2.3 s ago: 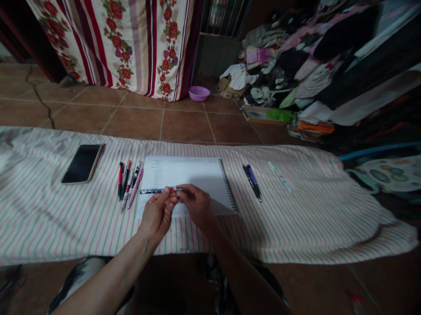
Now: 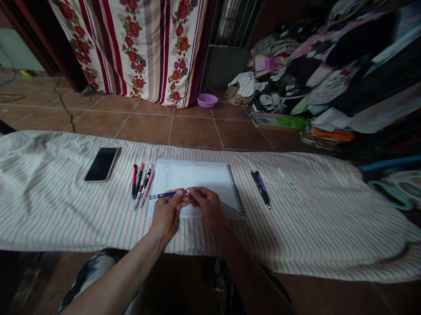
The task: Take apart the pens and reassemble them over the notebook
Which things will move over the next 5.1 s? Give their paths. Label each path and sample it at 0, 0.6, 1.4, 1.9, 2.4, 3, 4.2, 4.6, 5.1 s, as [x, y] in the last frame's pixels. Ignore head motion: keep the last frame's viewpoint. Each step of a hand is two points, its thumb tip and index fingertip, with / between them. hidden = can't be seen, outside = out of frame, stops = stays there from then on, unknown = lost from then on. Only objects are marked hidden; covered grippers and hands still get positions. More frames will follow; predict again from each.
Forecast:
blue patterned pen: [170, 194] [169, 193] [171, 192] [170, 192] [171, 193] [169, 193] [170, 192] [178, 186] [187, 185]
left hand: [185, 191]/[184, 191] [180, 192]/[182, 192] [186, 189]/[184, 190] [186, 188]/[185, 190] [186, 189]/[185, 190] [187, 190]/[185, 192] [187, 191]/[185, 189] [177, 189]/[177, 184] [168, 189]/[177, 186]
right hand: [190, 189]/[187, 192] [189, 189]/[187, 189] [191, 188]/[188, 192] [191, 188]/[188, 190] [191, 188]/[189, 192] [189, 190]/[188, 194] [190, 189]/[188, 191] [195, 185]/[193, 188] [204, 179]/[203, 180]

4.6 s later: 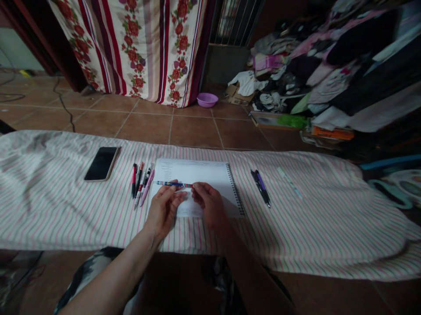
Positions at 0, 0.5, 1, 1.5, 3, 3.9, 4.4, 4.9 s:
blue patterned pen: [178, 185] [187, 184] [190, 185] [193, 185] [198, 190] [197, 191] stops
left hand: [177, 188]/[176, 183] [167, 188]/[177, 185] [174, 193]/[182, 185] [184, 199]/[187, 189] [191, 206]/[194, 194] [190, 209]/[192, 194] [188, 206]/[190, 195] [190, 209]/[193, 199]
right hand: [195, 184]/[193, 187] [204, 178]/[203, 179] [203, 176]/[203, 175] [204, 175]/[202, 174] [206, 175]/[205, 175] [205, 176]/[204, 175] [203, 176]/[203, 177] [201, 177]/[199, 178]

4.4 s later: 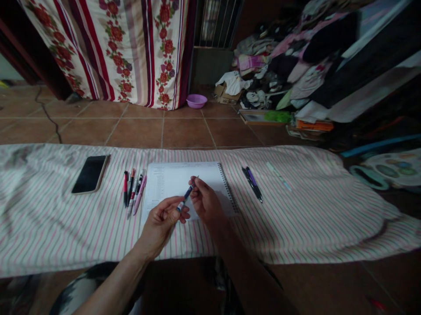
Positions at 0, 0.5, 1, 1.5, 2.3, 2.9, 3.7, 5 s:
blue patterned pen: [187, 193] [187, 196] [186, 198] [188, 200] [201, 185] [188, 193] stops
left hand: [181, 210]/[183, 199] [183, 213]/[186, 202] [182, 220]/[186, 204] [186, 223]/[189, 207] [185, 237]/[194, 228] [172, 239]/[181, 232] [174, 235]/[180, 230] [175, 232]/[179, 229]
right hand: [195, 178]/[195, 179] [193, 179]/[191, 180] [192, 180]/[189, 180] [193, 183]/[189, 183] [188, 184]/[184, 178] [172, 196]/[172, 201] stops

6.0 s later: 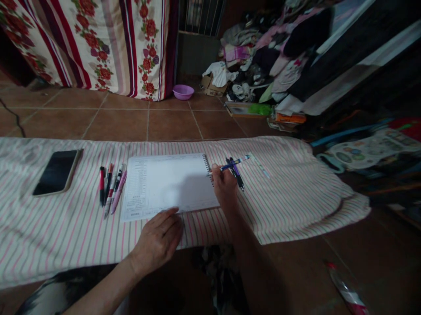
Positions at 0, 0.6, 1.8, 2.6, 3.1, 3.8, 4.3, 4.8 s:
blue patterned pen: [225, 167] [265, 170] [256, 172] [239, 172] stops
left hand: [179, 231]/[185, 225] [181, 232]/[187, 227] [170, 238]/[176, 234] [160, 241]/[168, 237] [152, 238]/[158, 236] [116, 217]/[124, 214] [89, 192]/[95, 188] [101, 192]/[105, 187]
right hand: [215, 165]/[211, 174] [252, 173]/[255, 172] [253, 180]/[257, 180] [242, 175]/[243, 175] [241, 173]/[240, 172] [179, 177]/[176, 172] [160, 189]/[154, 186] [159, 188]/[154, 186]

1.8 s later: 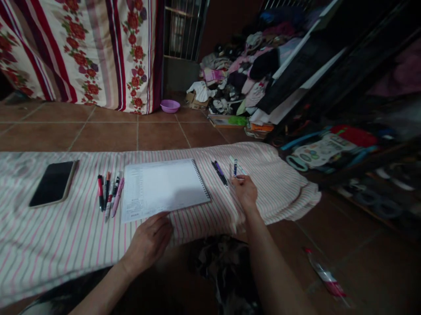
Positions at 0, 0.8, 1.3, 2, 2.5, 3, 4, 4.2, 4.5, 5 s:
blue patterned pen: [235, 171] [222, 173] stops
red pen with black grip: [101, 192] [101, 192] [101, 192] [101, 192] [101, 192] [101, 191] [97, 192] [92, 188] [102, 182] [130, 181]
left hand: [169, 230]/[174, 227] [161, 233]/[167, 230] [153, 232]/[158, 229] [120, 216]/[126, 214] [90, 198]/[94, 195] [100, 198]/[103, 194] [98, 196]/[93, 192] [97, 190]/[92, 187] [108, 184]/[107, 179] [136, 183]/[131, 182]
right hand: [234, 177]/[237, 178] [225, 175]/[226, 175] [224, 173]/[224, 173] [173, 178]/[170, 175] [156, 190]/[151, 188] [156, 190]/[151, 189] [156, 190]/[151, 188] [156, 190]/[151, 188] [156, 190]/[151, 188] [154, 187]/[153, 183]

